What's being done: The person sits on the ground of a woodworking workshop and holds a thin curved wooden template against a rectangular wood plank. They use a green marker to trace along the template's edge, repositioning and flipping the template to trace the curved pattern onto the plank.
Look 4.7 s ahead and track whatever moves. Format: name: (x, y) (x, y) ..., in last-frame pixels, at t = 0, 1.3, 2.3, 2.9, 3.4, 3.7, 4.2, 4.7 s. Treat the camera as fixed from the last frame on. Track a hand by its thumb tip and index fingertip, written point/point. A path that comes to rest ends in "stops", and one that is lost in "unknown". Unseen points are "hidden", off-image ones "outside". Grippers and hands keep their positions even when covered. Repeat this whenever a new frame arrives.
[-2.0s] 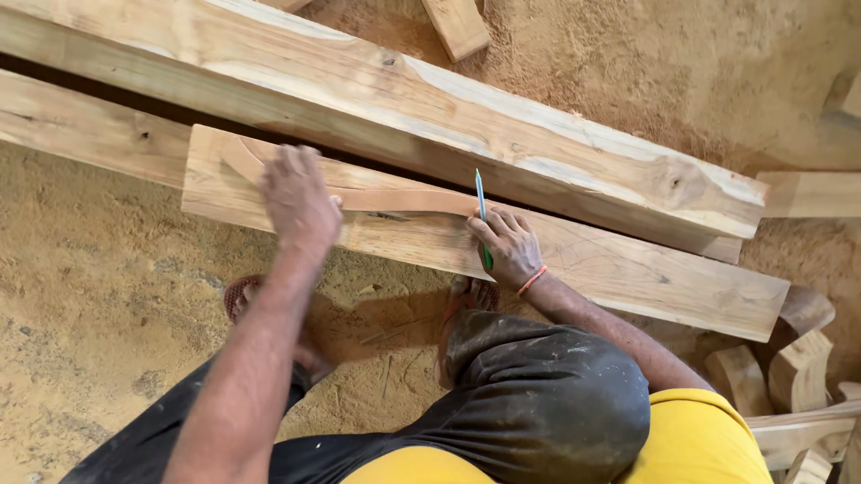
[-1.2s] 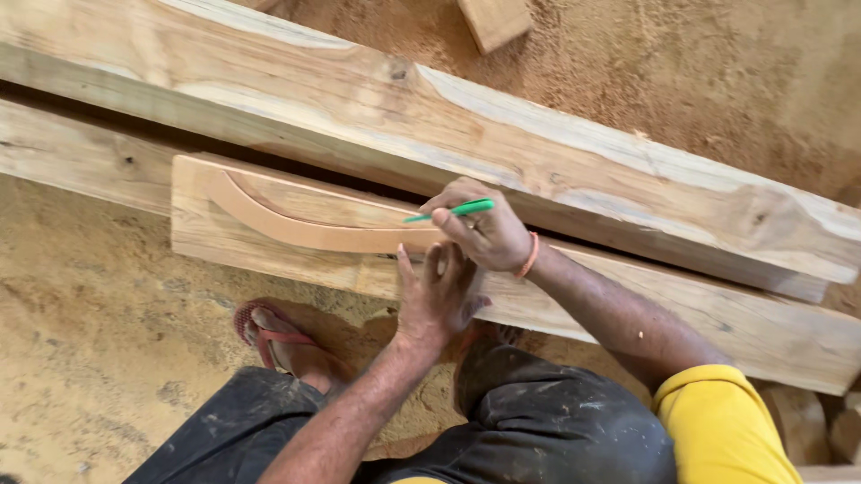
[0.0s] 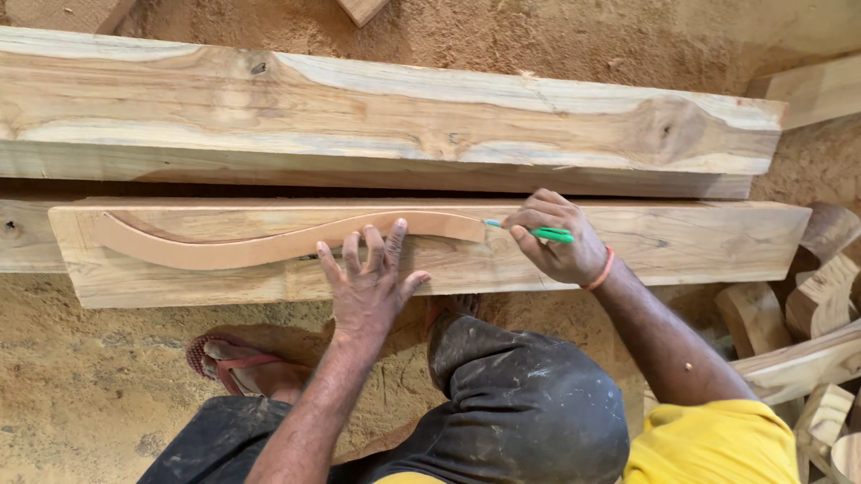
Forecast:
thin curved wooden template: (289, 245) (291, 226) (281, 226) (291, 222) (310, 200) (316, 233) (310, 236) (297, 234)
green marker pen: (530, 230) (468, 267) (438, 247) (535, 264) (505, 186) (487, 207) (480, 204) (472, 207)
left hand: (424, 281)/(398, 224) (376, 234)/(392, 203) (363, 211)/(403, 205) (354, 209)/(406, 201) (355, 192)/(359, 179) (362, 229)/(366, 210) (178, 245)/(131, 251) (214, 245)/(187, 252)
right hand: (508, 226)/(506, 228) (456, 269)/(456, 260) (435, 253)/(429, 241) (520, 261)/(516, 253) (478, 217)/(487, 190) (471, 233)/(474, 217) (462, 232)/(466, 216) (454, 235)/(458, 219)

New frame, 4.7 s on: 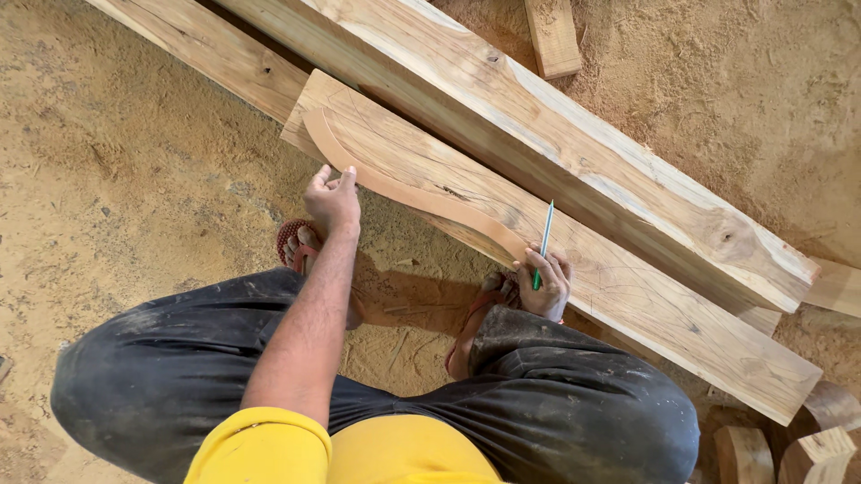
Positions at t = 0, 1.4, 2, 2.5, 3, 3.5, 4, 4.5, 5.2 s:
green marker pen: (543, 246) (547, 250) (539, 257) (540, 259) (592, 200) (379, 84) (338, 63) (336, 62) (371, 42)
left hand: (349, 171)/(323, 167) (358, 165)/(326, 149) (373, 181)/(333, 139) (388, 191)/(316, 124) (394, 194)/(322, 129) (403, 191)/(340, 129) (406, 187)/(343, 121) stops
right hand: (517, 262)/(528, 250) (518, 265)/(531, 254) (519, 275)/(525, 263) (519, 275)/(526, 264) (561, 218)/(578, 206) (356, 80)/(361, 80) (315, 62)/(323, 79) (313, 61)/(326, 80) (350, 29)/(352, 47)

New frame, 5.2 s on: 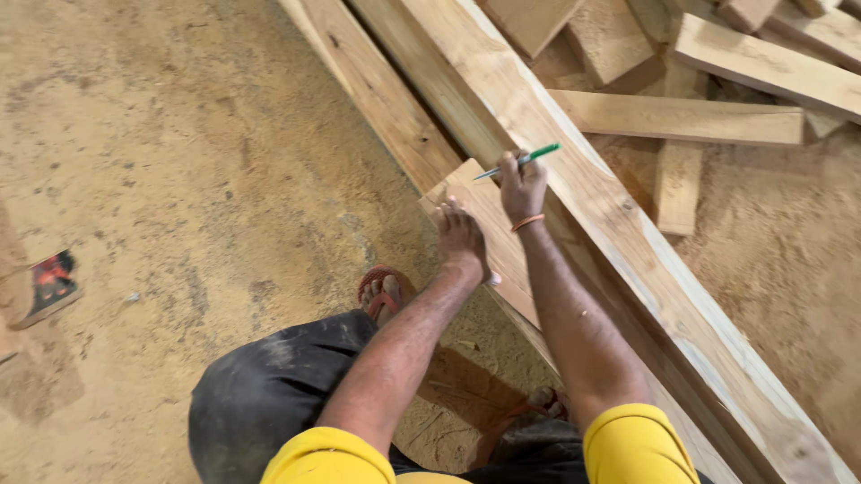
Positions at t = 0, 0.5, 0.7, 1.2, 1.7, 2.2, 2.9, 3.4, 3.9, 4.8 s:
thin curved wooden template: (499, 285) (490, 290) (490, 290) (491, 292) (496, 296) (520, 290) (512, 290) (495, 291) (481, 287) (468, 279)
green marker pen: (517, 161) (493, 209) (488, 209) (489, 242) (554, 318) (438, 224) (456, 254) (546, 372) (554, 366) (555, 420)
left hand: (494, 285)/(460, 211) (489, 279)/(459, 206) (490, 280)/(459, 207) (485, 286)/(447, 207) (490, 285)/(455, 208) (508, 275)/(479, 211) (499, 270)/(476, 221) (489, 285)/(462, 214) (480, 280)/(449, 206) (525, 328)/(545, 344)
right hand: (505, 146)/(498, 159) (484, 193)/(477, 187) (476, 196)/(472, 189) (475, 242)/(470, 237) (536, 320)/(528, 325) (429, 249)/(434, 234) (442, 285)/(453, 270) (539, 389)/(532, 355) (549, 388)/(545, 360) (542, 418)/(543, 401)

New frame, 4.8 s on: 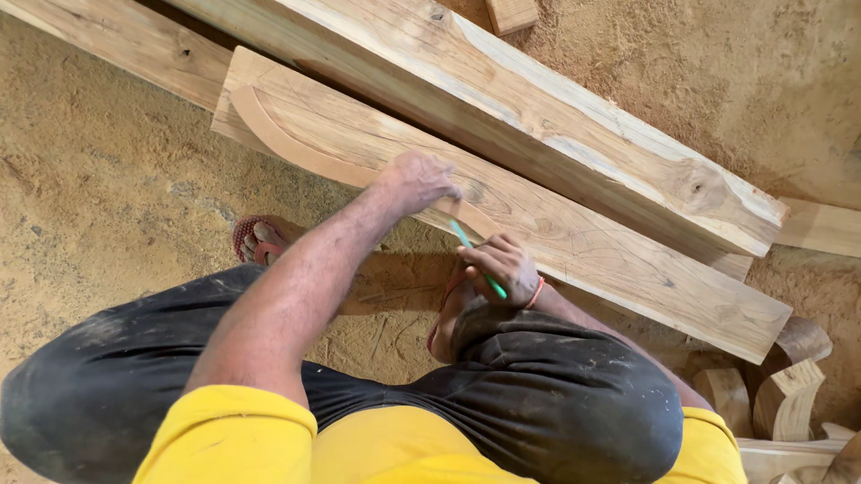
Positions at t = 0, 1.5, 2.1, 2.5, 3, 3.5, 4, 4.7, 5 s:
thin curved wooden template: (347, 172) (344, 180) (346, 183) (350, 192) (347, 203) (339, 202) (341, 199) (345, 199) (356, 199)
green marker pen: (478, 258) (517, 283) (535, 247) (470, 202) (404, 178) (493, 232) (534, 280) (343, 174) (438, 167)
left hand: (426, 192)/(454, 197) (426, 214)/(474, 217) (417, 232)/(469, 217) (429, 250)/(462, 222) (446, 263)/(465, 241) (429, 259)/(465, 236) (429, 256)/(469, 237) (451, 247)/(478, 231) (448, 263)/(456, 237)
right hand: (466, 263)/(460, 248) (512, 281)/(509, 266) (531, 242)/(517, 229) (458, 198)/(447, 198) (388, 176)/(384, 182) (483, 228)/(475, 229) (527, 264)/(520, 271) (356, 179)/(368, 187) (418, 172)/(413, 166)

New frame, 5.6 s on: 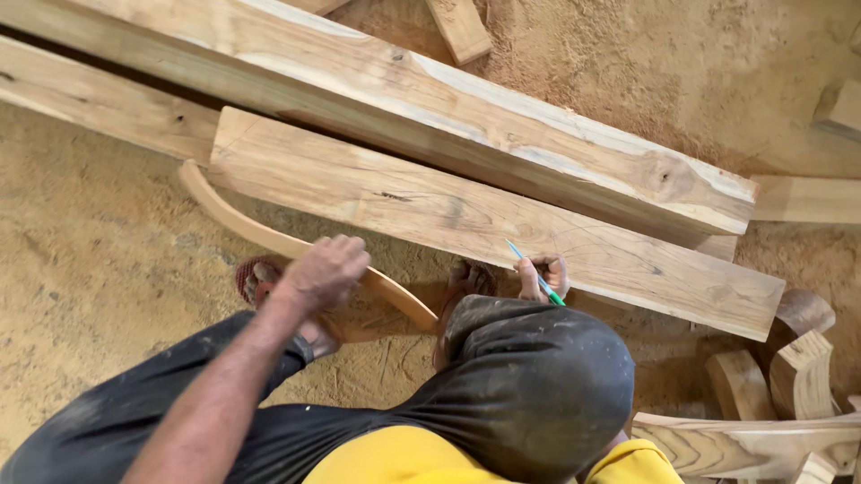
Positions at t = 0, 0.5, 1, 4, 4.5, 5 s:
thin curved wooden template: (296, 250) (214, 220) (198, 158) hidden hidden hidden
green marker pen: (537, 274) (524, 281) (582, 323) (659, 335) (656, 336) (746, 270)
short rectangular wood plank: (484, 223) (470, 239) (476, 244) (542, 269) (568, 273) (651, 216)
left hand: (354, 258)/(350, 261) (221, 225)/(209, 227) (217, 169)/(204, 166) unknown
right hand: (525, 261)/(531, 261) (528, 305)/(529, 299) (569, 304)/(569, 304) (673, 305)/(648, 301) (664, 307)/(653, 300) (774, 241)/(747, 233)

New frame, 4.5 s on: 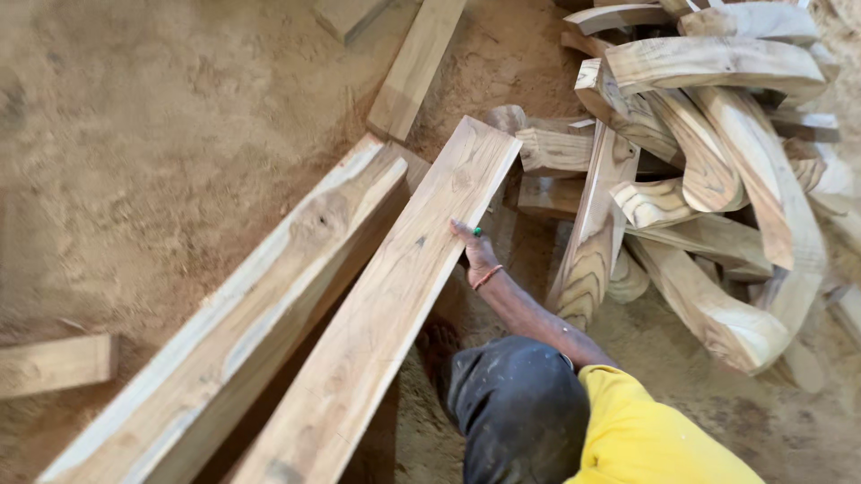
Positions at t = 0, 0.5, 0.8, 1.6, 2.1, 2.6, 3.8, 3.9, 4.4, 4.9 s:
thin curved wooden template: hidden hidden hidden (100, 269) (313, 403) (313, 314) (316, 310) (325, 305) (312, 373) (399, 293)
green marker pen: (478, 231) (443, 139) (448, 110) (436, 192) (375, 309) (403, 228) (410, 226) (417, 220) (438, 274) (496, 199)
short rectangular wood plank: (357, 350) (311, 281) (310, 213) (153, 216) stops
long pale-edged wood plank: (161, 410) (161, 410) (161, 410) (161, 410) (161, 410) (161, 410) (188, 439) (201, 443) outside outside
right hand: (452, 219)/(448, 215) (421, 116)/(414, 122) (426, 81)/(423, 96) (413, 176)/(414, 175) (379, 330)/(349, 306) (389, 248)/(378, 224) (421, 252)/(377, 219) (428, 250)/(386, 213) (430, 281)/(420, 264) (483, 204)/(479, 194)

